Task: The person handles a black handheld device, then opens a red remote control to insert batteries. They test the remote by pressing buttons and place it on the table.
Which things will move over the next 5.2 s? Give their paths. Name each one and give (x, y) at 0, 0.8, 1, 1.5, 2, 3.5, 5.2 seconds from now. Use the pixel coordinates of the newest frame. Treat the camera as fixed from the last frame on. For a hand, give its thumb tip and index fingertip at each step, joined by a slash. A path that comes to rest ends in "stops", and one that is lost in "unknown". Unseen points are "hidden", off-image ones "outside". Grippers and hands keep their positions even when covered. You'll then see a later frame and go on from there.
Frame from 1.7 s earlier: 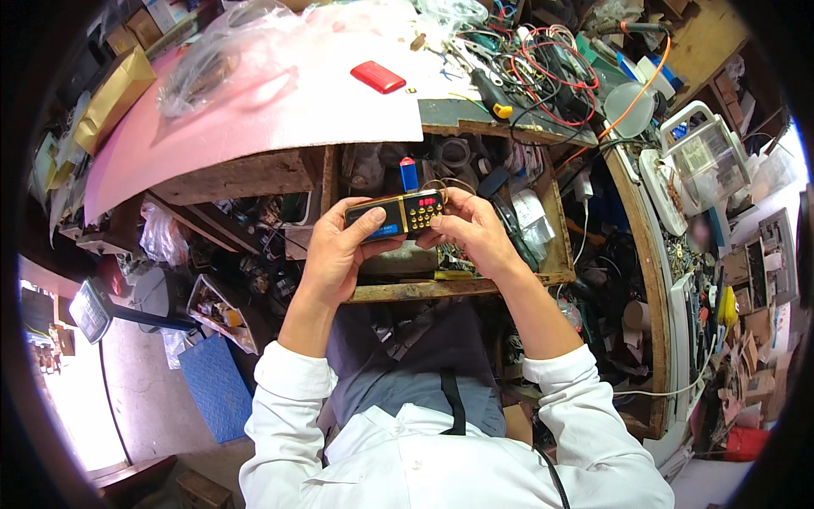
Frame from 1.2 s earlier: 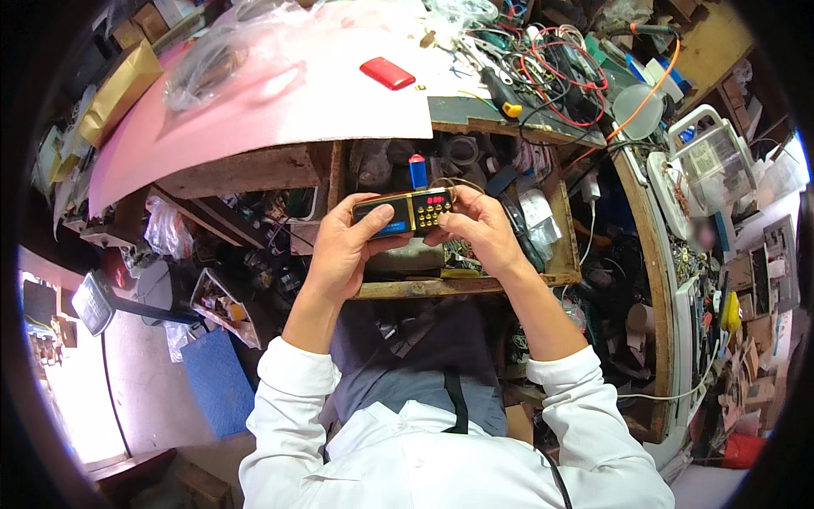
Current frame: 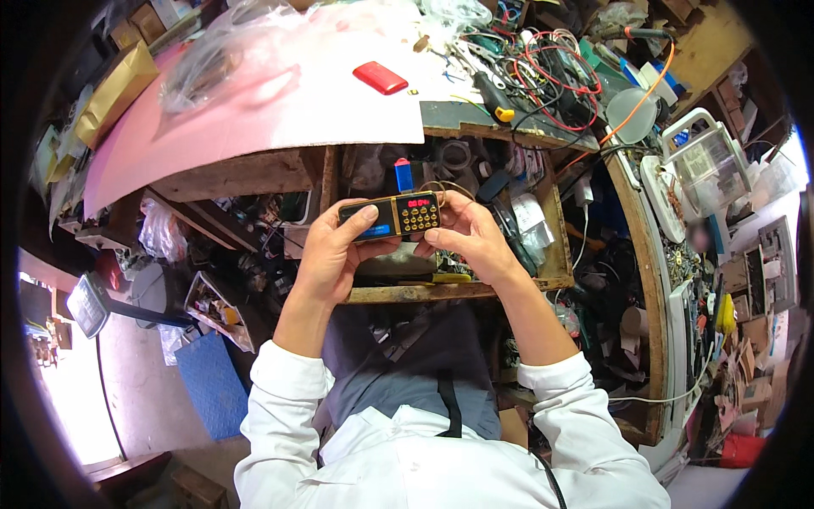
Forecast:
left hand: (369, 207)/(376, 203) (356, 198)/(374, 207) (344, 195)/(365, 205) (362, 206)/(363, 193) (391, 246)/(368, 180) (392, 243)/(372, 185) (359, 193)/(383, 220)
right hand: (426, 233)/(420, 203) (424, 245)/(421, 200) (430, 231)/(427, 194) (442, 204)/(427, 195) (441, 219)/(439, 186) (445, 232)/(441, 182) (459, 192)/(445, 204)

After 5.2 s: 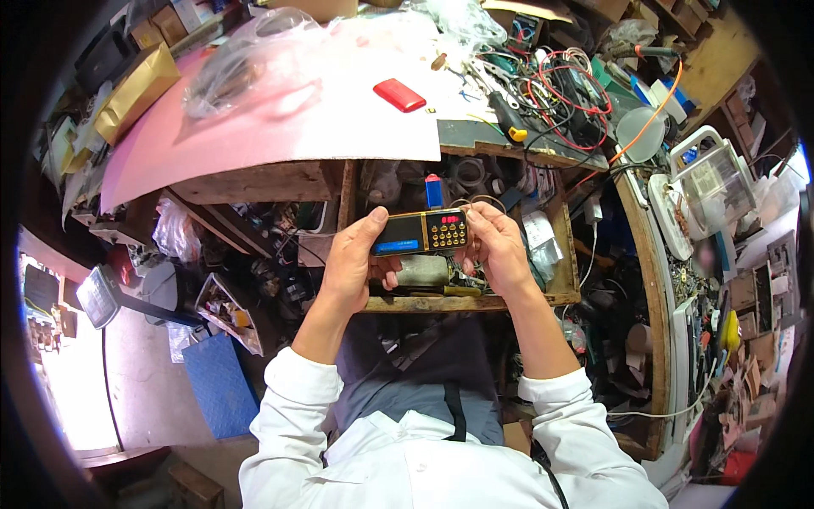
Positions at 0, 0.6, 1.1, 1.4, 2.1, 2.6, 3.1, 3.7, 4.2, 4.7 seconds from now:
red and black pocket radio with blue USB stick: (418, 233) (421, 232) (421, 231) (416, 231) (414, 230) (420, 233) (421, 232) (393, 213) stops
left hand: (378, 207)/(400, 233) (378, 209)/(402, 235) (377, 208)/(403, 234) (382, 218)/(396, 225) (382, 223)/(394, 220) (378, 212)/(403, 231) (380, 214)/(401, 231) (343, 203)/(373, 221) stops
right hand: (473, 209)/(460, 220) (475, 210)/(459, 217) (475, 210)/(459, 216) (472, 215)/(457, 214) (465, 219)/(453, 214) (470, 210)/(460, 224) (470, 212)/(459, 222) (503, 216)/(485, 229) (446, 106)/(449, 104) (442, 102)/(449, 100)

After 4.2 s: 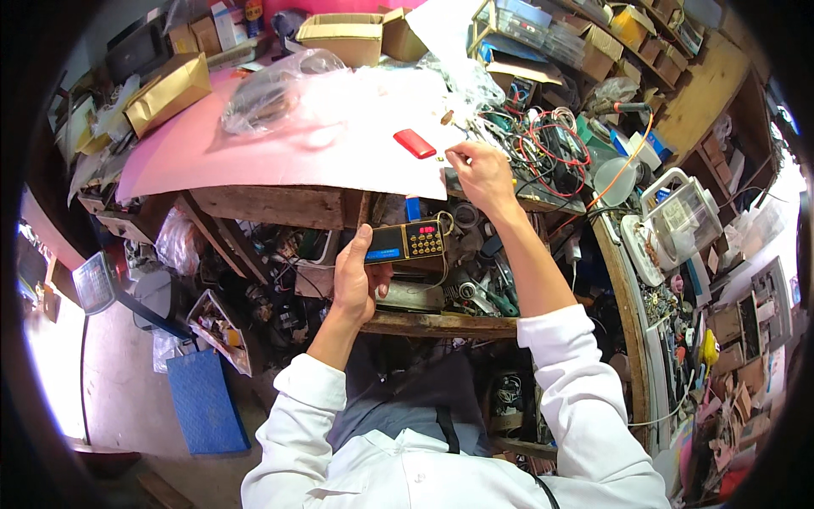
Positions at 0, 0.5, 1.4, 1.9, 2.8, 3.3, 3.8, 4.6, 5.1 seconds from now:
red and black pocket radio with blue USB stick: (402, 242) (401, 243) (393, 108) (381, 117) (392, 115) stops
clear plastic bag: (280, 94) (280, 94) (280, 94) (280, 94) (280, 94) (267, 97) (267, 102) (255, 116) (250, 161)
flat black device with copper knobs: (265, 103) (265, 103) (265, 103) (265, 103) (265, 103) (264, 98) (261, 104) (249, 102) (249, 149)
left hand: (360, 226)/(385, 244) (360, 228)/(384, 244) (381, 101)/(383, 104) (369, 125)/(358, 119) (385, 66)/(379, 63) (268, 126)/(243, 121) (278, 119)/(248, 120) (259, 95)/(249, 110) (263, 140)/(263, 144)
right hand: (449, 157)/(451, 155) (446, 153)/(451, 152) (413, 226)/(423, 224) (384, 252)/(395, 247) (379, 258)/(389, 251) (375, 262)/(386, 255) (376, 264)/(389, 259) (377, 261)/(387, 254) (326, 213)/(315, 205)

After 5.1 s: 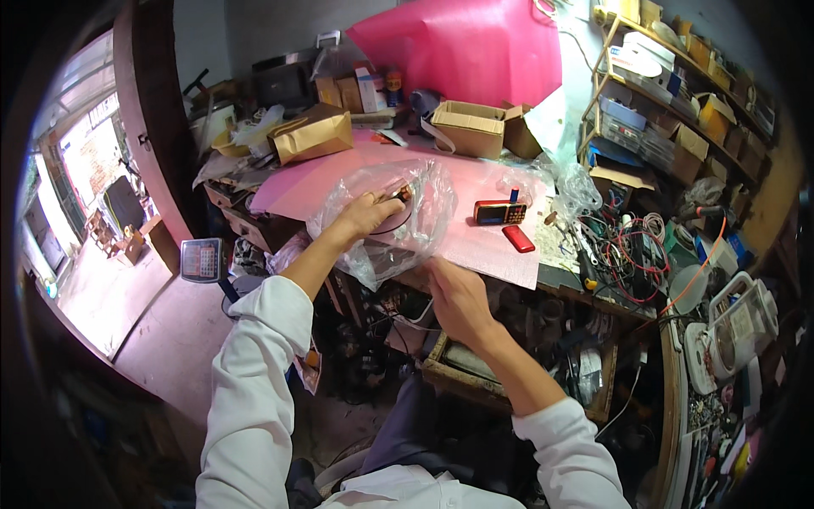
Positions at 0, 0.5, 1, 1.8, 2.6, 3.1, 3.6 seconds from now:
clear plastic bag: (385, 219) (405, 221) (431, 269) (465, 318) (452, 293) (464, 287) (465, 282)
flat black device with copper knobs: (388, 210) (411, 217) (442, 271) (487, 311) (503, 321) (485, 326) (479, 330)
left hand: (399, 205)/(397, 208) (375, 241)/(387, 218) (393, 316)/(409, 289) (435, 365)/(452, 329) (481, 321)/(506, 322) (465, 328)/(489, 319) (467, 331)/(488, 318)
right hand: (438, 278)/(431, 269) (467, 201)/(479, 206) (498, 204)/(503, 223) (549, 265)/(545, 272) (509, 360)/(534, 344) (544, 329)/(533, 315) (524, 323)/(519, 320)

